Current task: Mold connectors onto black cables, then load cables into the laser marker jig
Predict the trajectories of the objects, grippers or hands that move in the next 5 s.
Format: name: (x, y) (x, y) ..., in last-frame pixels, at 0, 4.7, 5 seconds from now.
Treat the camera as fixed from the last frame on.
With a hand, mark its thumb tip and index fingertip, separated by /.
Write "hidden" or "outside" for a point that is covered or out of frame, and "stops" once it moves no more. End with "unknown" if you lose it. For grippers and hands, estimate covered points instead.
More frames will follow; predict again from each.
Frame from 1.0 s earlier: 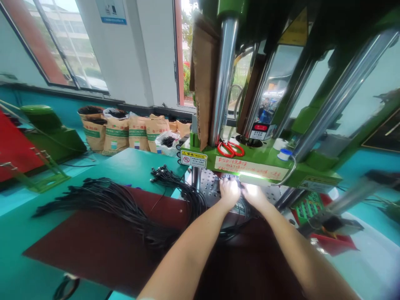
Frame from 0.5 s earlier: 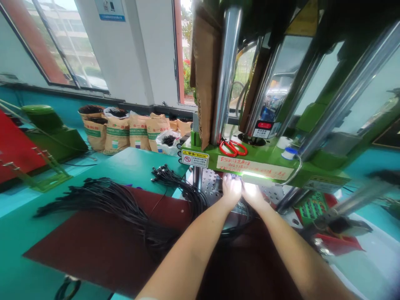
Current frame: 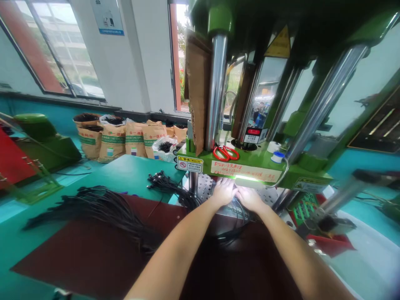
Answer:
bunch of black cables with connectors: (238, 225) (233, 237) (233, 237)
right hand: (237, 191)/(236, 186) outside outside

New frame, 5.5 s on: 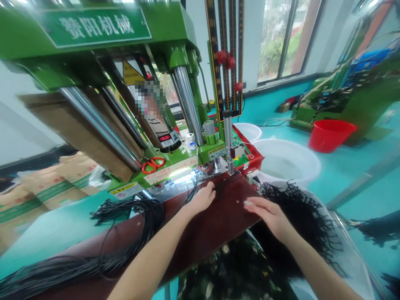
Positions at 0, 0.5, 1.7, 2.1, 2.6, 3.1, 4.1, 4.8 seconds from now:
bunch of black cables with silver connectors: (216, 190) (237, 244) (215, 217) (217, 223) (225, 234) stops
long metal jig bar: hidden hidden (209, 174) (216, 187) (224, 186) (224, 188) (223, 193) (216, 192)
left hand: (214, 192)/(214, 192) (214, 288)/(214, 273) (204, 188)/(206, 194) (213, 193)/(211, 199) (231, 203)/(227, 207) (224, 199)/(225, 206) (216, 195)/(219, 202) (220, 199)/(222, 208)
right hand: (253, 205)/(249, 198) (212, 219)/(202, 230) (217, 177)/(210, 175) (228, 196)/(225, 197) (232, 192)/(228, 188) (231, 195)/(229, 190) (229, 198)/(226, 191) (226, 202)/(224, 193)

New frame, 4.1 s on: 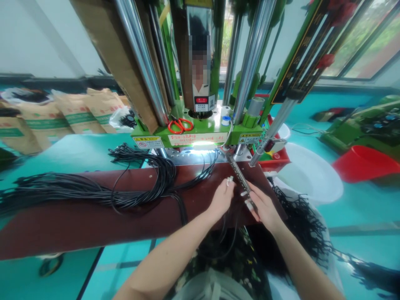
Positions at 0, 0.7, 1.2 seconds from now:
long metal jig bar: (242, 182) (235, 179) (238, 185)
left hand: (235, 182)/(234, 189) (238, 188)/(236, 196) (235, 185)/(229, 201)

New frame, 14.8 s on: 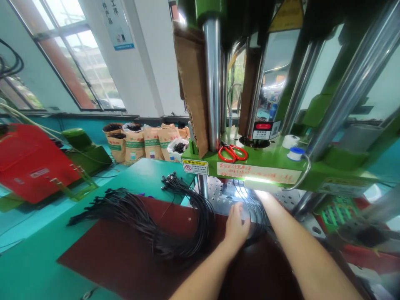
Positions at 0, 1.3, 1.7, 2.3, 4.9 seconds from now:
bunch of black cables with connectors: (253, 218) (255, 220) (255, 213) (260, 232) hidden
bunch of black cables with silver connectors: hidden (296, 287) (296, 287) (296, 287) (271, 223)
left hand: (247, 218)/(244, 204) (253, 199)/(258, 199) (252, 192)/(264, 195) (261, 217)/(264, 227) (274, 217)/(274, 218)

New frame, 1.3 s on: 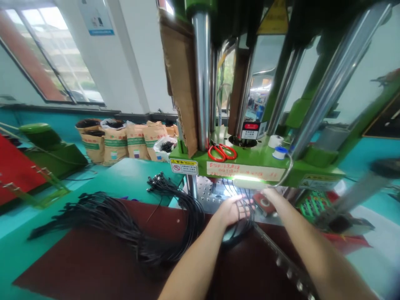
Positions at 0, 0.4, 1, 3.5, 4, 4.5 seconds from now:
bunch of black cables with connectors: (244, 217) (244, 209) (249, 228) hidden hidden hidden
bunch of black cables with silver connectors: (281, 275) (281, 275) (281, 275) (259, 218) (250, 210) (248, 220)
left hand: (242, 196)/(246, 197) (241, 189)/(252, 193) (250, 214)/(252, 223) (261, 213)/(261, 213) (248, 199)/(249, 200) (237, 192)/(232, 185)

